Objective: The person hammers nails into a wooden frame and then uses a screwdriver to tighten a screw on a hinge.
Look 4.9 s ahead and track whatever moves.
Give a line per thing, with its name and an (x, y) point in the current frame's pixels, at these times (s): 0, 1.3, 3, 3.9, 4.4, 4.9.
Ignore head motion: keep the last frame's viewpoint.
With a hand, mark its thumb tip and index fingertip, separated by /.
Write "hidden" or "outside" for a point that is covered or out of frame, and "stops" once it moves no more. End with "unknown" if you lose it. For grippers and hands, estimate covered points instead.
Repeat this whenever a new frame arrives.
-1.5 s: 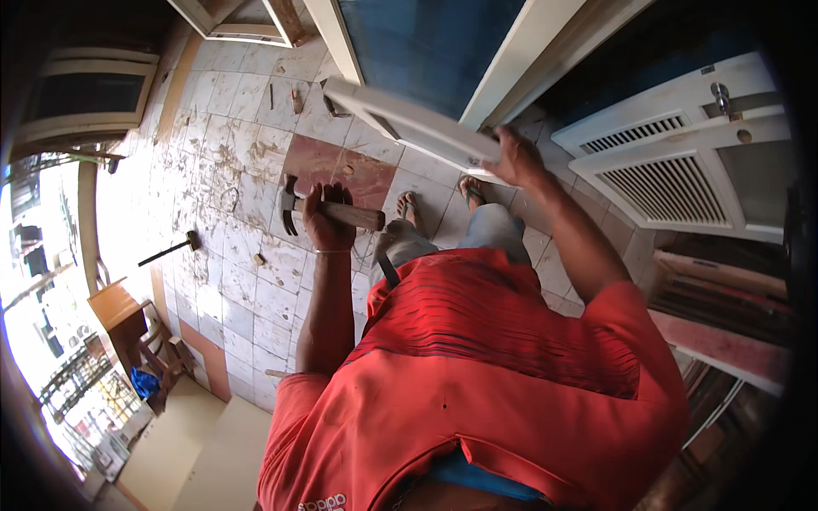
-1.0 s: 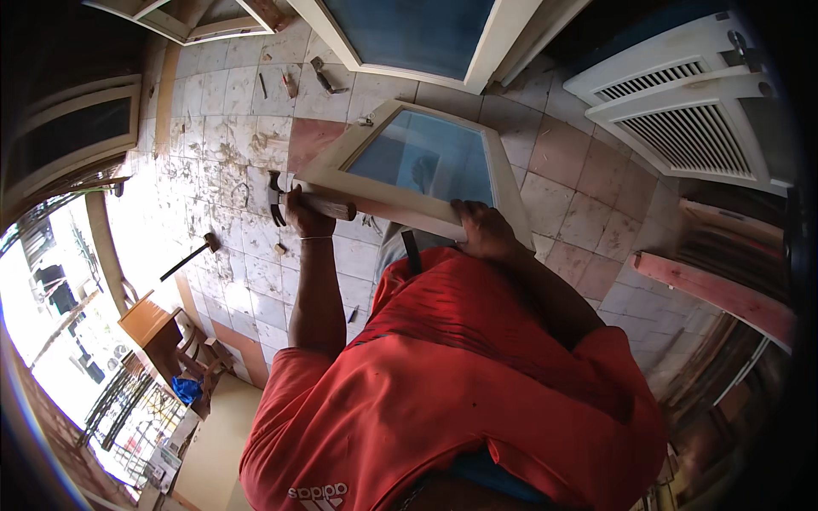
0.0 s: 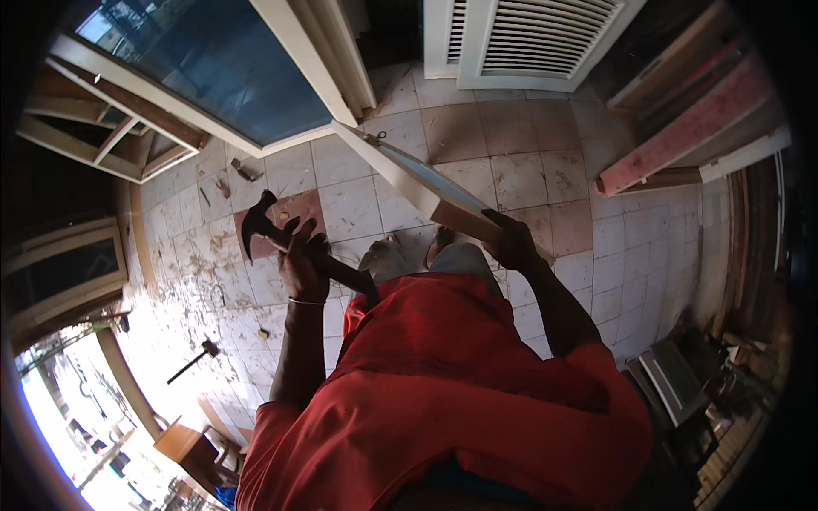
claw hammer with wooden handle: (294, 244) (339, 300) (234, 209) (227, 180) (228, 183) (235, 193)
small white window frame with blue glass: (428, 183) (516, 120) (496, 55) stops
left hand: (305, 225)/(295, 215) (339, 284)/(338, 287) (236, 218)/(239, 206) (38, 242)/(36, 240) (195, 268)/(203, 268) (257, 235)/(262, 233)
right hand: (485, 239)/(485, 209) (554, 70)/(549, 75) (246, 228)/(242, 224) (228, 183)/(233, 172) (230, 189)/(234, 180) (239, 202)/(236, 191)

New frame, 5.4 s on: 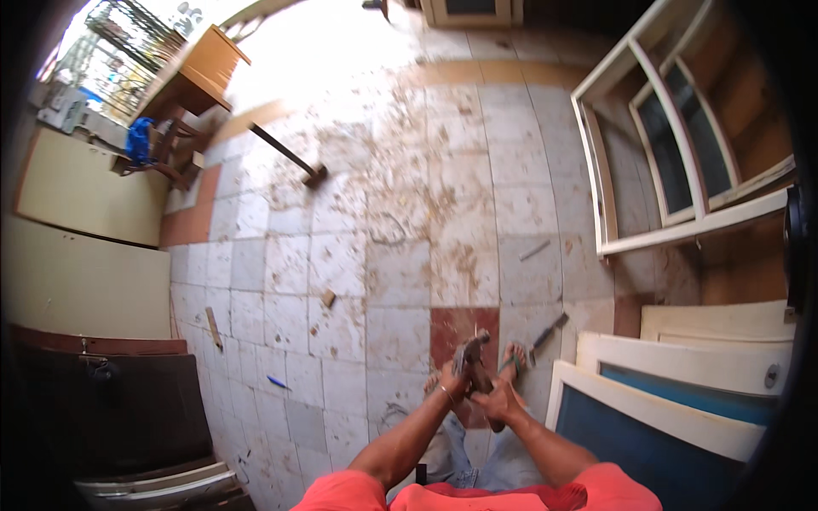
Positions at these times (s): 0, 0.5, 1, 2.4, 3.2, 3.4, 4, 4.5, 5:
claw hammer with wooden handle: (479, 374) (511, 506) hidden outside outside hidden hidden hidden hidden
screwdriver with red and clear handle: (533, 319) (479, 439) hidden outside outside outside outside outside outside
left hand: (473, 363)/(471, 358) (468, 438)/(502, 424) unknown
right hand: (473, 395)/(474, 376) outside/(502, 501) unknown

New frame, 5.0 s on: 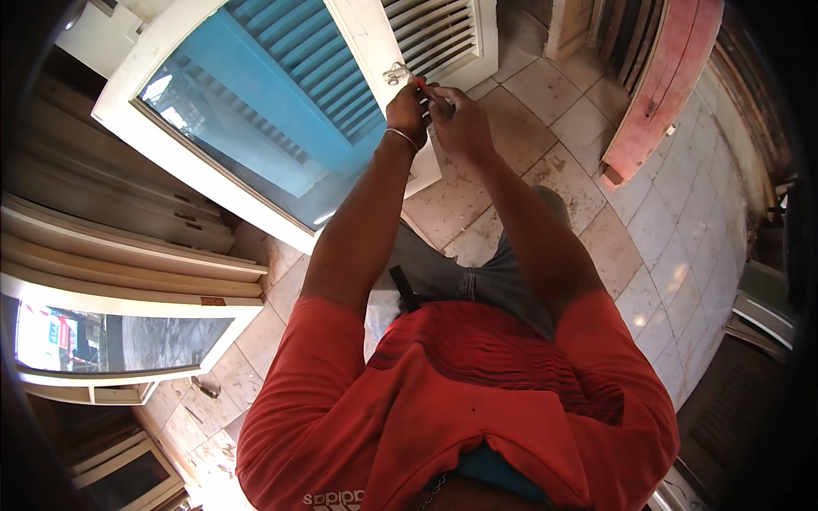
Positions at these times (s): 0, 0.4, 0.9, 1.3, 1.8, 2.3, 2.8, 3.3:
screwdriver with red and clear handle: (426, 89) (425, 98) (403, 85) (411, 78) (409, 85) (416, 83) (416, 86) (413, 102)
left hand: (413, 82)/(425, 81) (418, 85)/(424, 83) (409, 79)/(407, 80) (406, 76)/(408, 76) (396, 73)/(405, 70) (398, 70)/(406, 69) (399, 66)/(411, 70) (400, 92)/(406, 89)
right hand: (434, 104)/(438, 91) (428, 102)/(431, 91) (403, 94)/(408, 84) (408, 86)/(413, 81) (414, 79)/(417, 91) (410, 83)/(420, 68) (423, 92)/(416, 78) (420, 104)/(422, 100)

